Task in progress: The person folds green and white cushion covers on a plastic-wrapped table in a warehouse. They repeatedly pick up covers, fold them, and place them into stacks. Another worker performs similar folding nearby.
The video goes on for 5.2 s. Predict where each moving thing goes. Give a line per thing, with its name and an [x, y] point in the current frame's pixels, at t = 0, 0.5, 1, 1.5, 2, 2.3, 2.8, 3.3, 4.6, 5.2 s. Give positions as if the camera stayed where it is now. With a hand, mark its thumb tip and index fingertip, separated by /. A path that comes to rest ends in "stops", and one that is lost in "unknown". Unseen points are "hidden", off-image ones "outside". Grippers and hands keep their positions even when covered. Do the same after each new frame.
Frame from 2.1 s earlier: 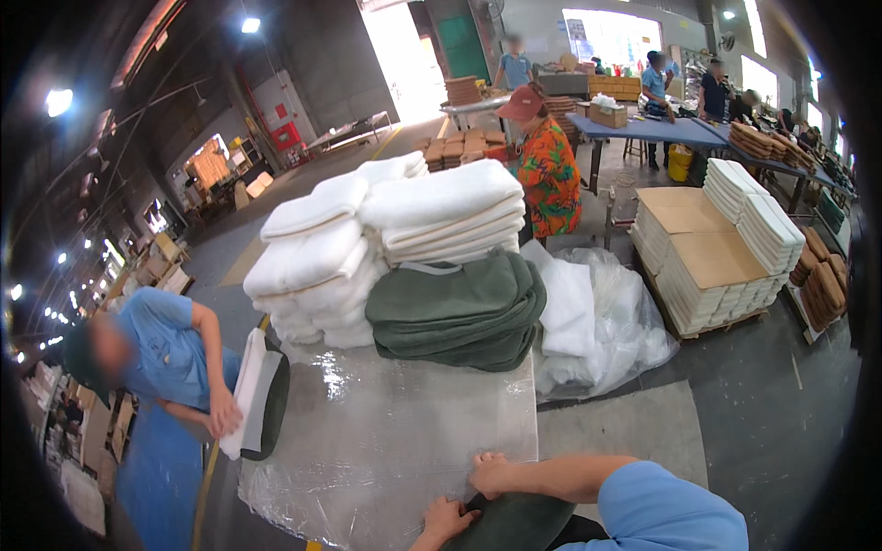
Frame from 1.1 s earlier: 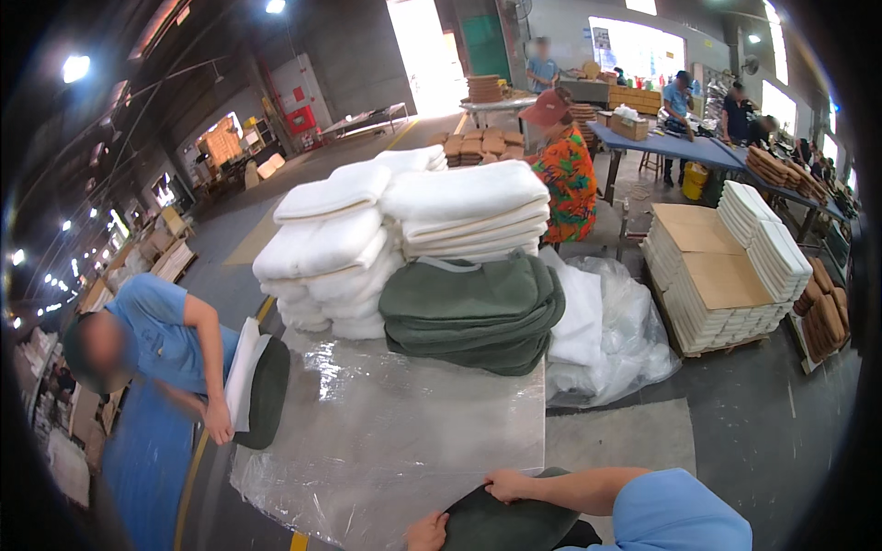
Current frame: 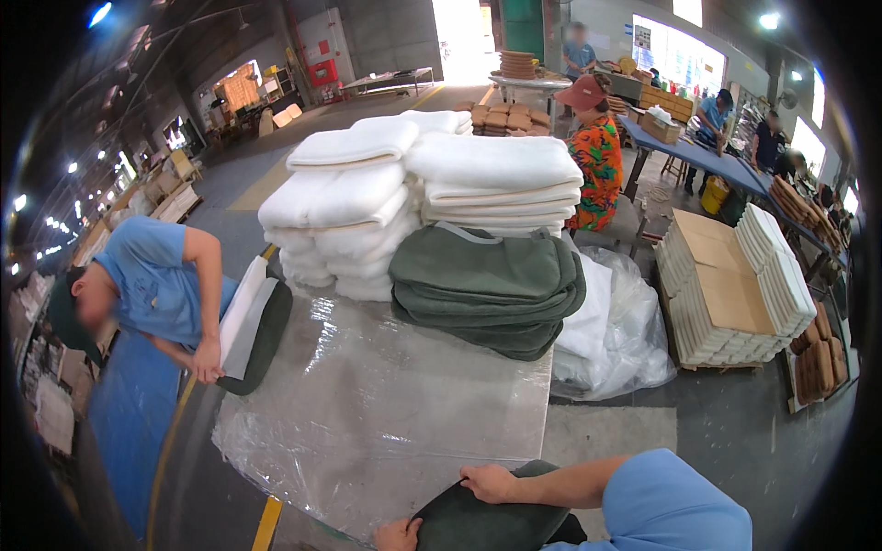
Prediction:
green padded cushion cover: [489, 518] [492, 521] [461, 523] [472, 526] [485, 524] [493, 524] [492, 521] [475, 519] [468, 479] [475, 460]
left hand: [421, 516]/[414, 513] [421, 513]/[410, 514] outside/[473, 533] [455, 534]/[445, 524] outside outside [395, 548]/outside outside [378, 513]/[383, 501] [432, 548]/[449, 544]
right hand: [460, 484]/[463, 479] [464, 484]/[465, 478] outside/[474, 533] [486, 523]/[480, 500] [525, 483]/[541, 468] [531, 474]/[550, 471] [526, 467]/[540, 470] [543, 445]/[538, 448] [557, 395]/[526, 409] [527, 340]/[505, 362]

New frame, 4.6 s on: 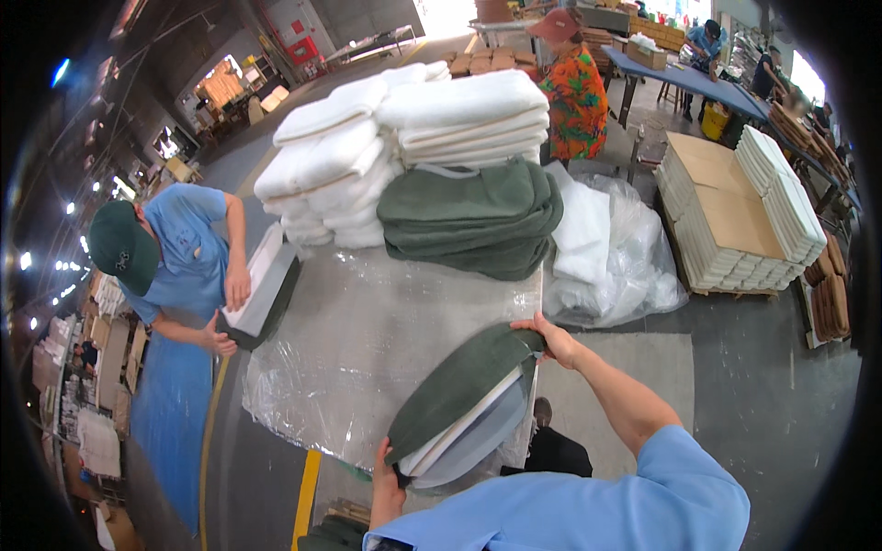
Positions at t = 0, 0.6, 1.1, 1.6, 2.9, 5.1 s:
green padded cushion cover: [462, 399] [464, 378] [478, 383] [476, 385] [490, 387] [451, 408]
left hand: [384, 442]/[390, 432] [434, 473]/[455, 470] [480, 453]/[460, 410] [464, 300]/[453, 270] [473, 293]/[483, 302] [405, 332]/[415, 335]
right hand: [536, 308]/[510, 327] [497, 257]/[483, 282] [465, 328]/[491, 272] [484, 302]/[484, 296] [478, 281]/[473, 283] [420, 305]/[415, 319]

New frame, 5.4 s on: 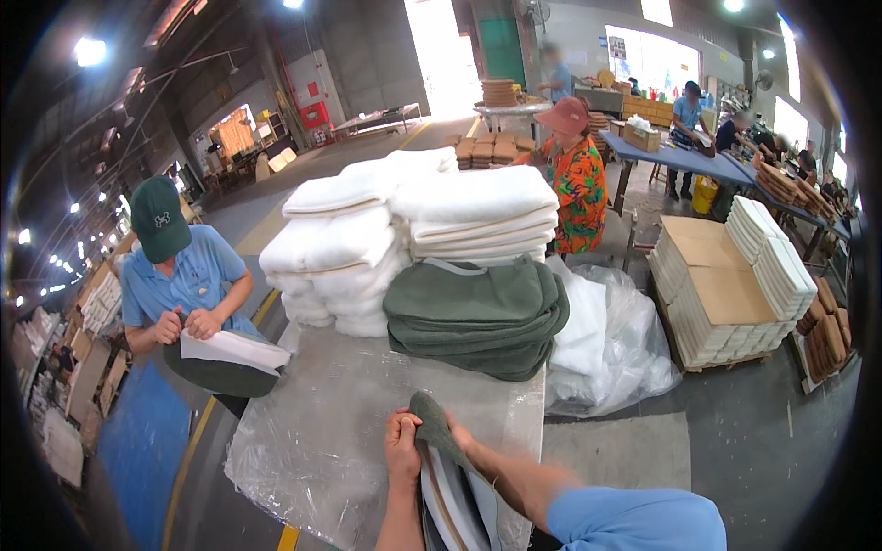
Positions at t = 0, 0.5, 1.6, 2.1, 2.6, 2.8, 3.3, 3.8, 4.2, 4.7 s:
green padded cushion cover: [452, 489] [421, 494] [451, 503] [455, 493] [488, 489] [486, 487] [470, 483] [474, 478] [472, 489] [503, 476]
left hand: [407, 418]/[419, 422] [346, 443]/[358, 446] [335, 523]/[344, 514] outside/[406, 550] outside/[466, 538] outside/[469, 537] [443, 519]/[445, 503] [460, 372]/[476, 375] [466, 390]/[474, 391] [483, 523]/[484, 514]
right hand: [444, 407]/[426, 419] [475, 510]/[465, 522] [549, 429]/[517, 454] [482, 384]/[468, 398] [484, 412]/[475, 387] [476, 403]/[469, 391] [456, 406]/[453, 405] [460, 409]/[460, 415] [457, 421]/[458, 426] [507, 377]/[496, 384]

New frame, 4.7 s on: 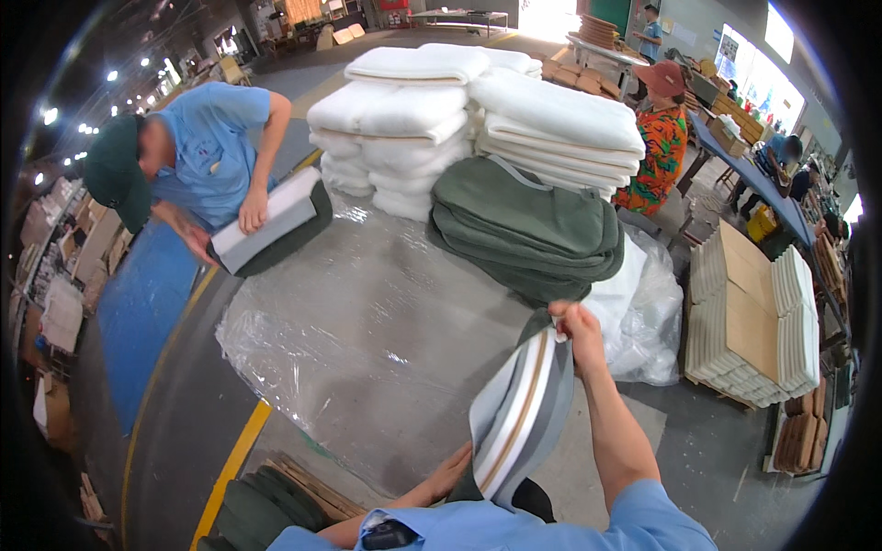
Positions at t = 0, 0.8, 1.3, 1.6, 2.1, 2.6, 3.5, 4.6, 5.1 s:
green padded cushion cover: [518, 410] [475, 400] [474, 418] [478, 412] [471, 413] [470, 400] [508, 429] stops
left hand: [477, 452]/[480, 441] [382, 408]/[368, 393] [407, 424]/[376, 409] [405, 424]/[380, 412] [486, 473]/[494, 455] [362, 449]/[373, 442] [451, 467]/[444, 466] [467, 400]/[460, 415] [466, 396]/[460, 412]
right hand: [565, 307]/[551, 310] [583, 350]/[571, 340] [488, 385]/[509, 349] [435, 450]/[445, 408] [537, 354]/[551, 339] [549, 312]/[542, 326] [530, 366]/[541, 361] [515, 344]/[513, 350] [509, 342]/[506, 351]

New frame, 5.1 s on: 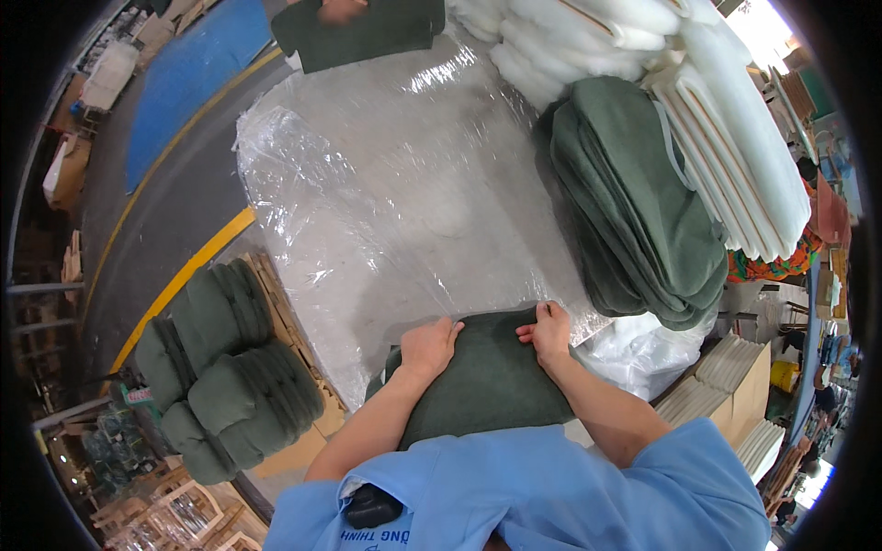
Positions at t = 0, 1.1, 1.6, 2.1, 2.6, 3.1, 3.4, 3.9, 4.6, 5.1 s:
green padded cushion cover: [480, 380] [486, 382] [475, 380] [567, 341] [581, 335] [506, 376] [473, 355] [492, 378] [473, 364] [479, 373]
left hand: [461, 326]/[445, 334] [437, 354]/[427, 339] [366, 384]/[364, 370] [409, 322]/[380, 268] [516, 269]/[509, 272] [479, 328]/[465, 335] [459, 333]/[442, 308] [452, 332]/[448, 327] [453, 340]/[433, 330] [429, 340]/[414, 340]
right hand: [540, 301]/[531, 306] [531, 324]/[521, 313] [509, 434]/[491, 393] [574, 364]/[589, 321] [621, 418]/[629, 348] [530, 431]/[527, 399] [527, 414]/[512, 395] [586, 357]/[582, 341] [497, 313]/[495, 295] [496, 326]/[489, 308]

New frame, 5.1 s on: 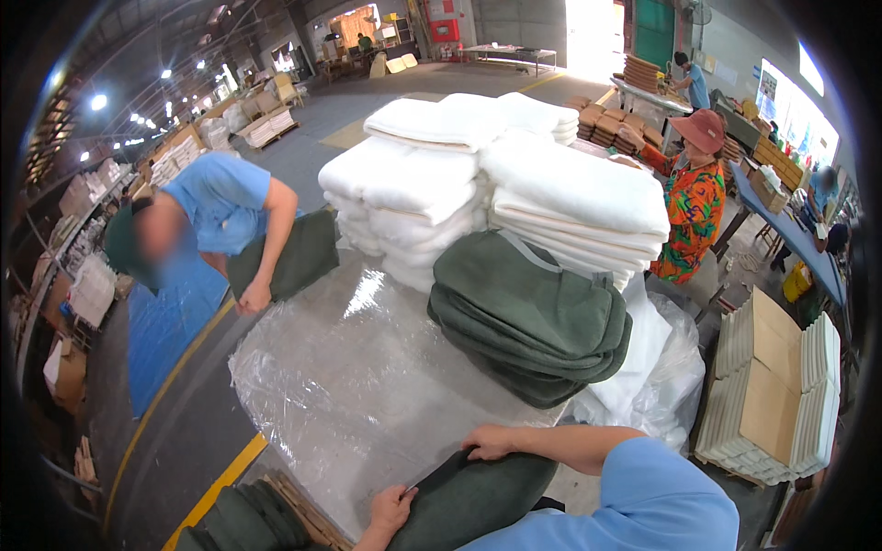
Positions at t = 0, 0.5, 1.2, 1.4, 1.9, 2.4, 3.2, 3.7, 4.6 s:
green padded cushion cover: [471, 499] [476, 501] [474, 497] [479, 489] [480, 480] [485, 478] [489, 470] [481, 482] [473, 482]
left hand: [417, 489]/[408, 494] [424, 491]/[414, 495] [422, 483]/[411, 495] [420, 485]/[412, 490] [420, 481]/[412, 489] [419, 480]/[415, 483] [460, 496]/[458, 483] [465, 493]/[462, 481] [467, 493]/[464, 479]
right hand: [467, 461]/[458, 450] [481, 461]/[476, 450] [470, 454]/[471, 445] [469, 453]/[470, 444] [471, 454]/[470, 446] [467, 451]/[469, 443] [469, 487]/[479, 476] [519, 440]/[508, 445] [535, 402]/[516, 425]

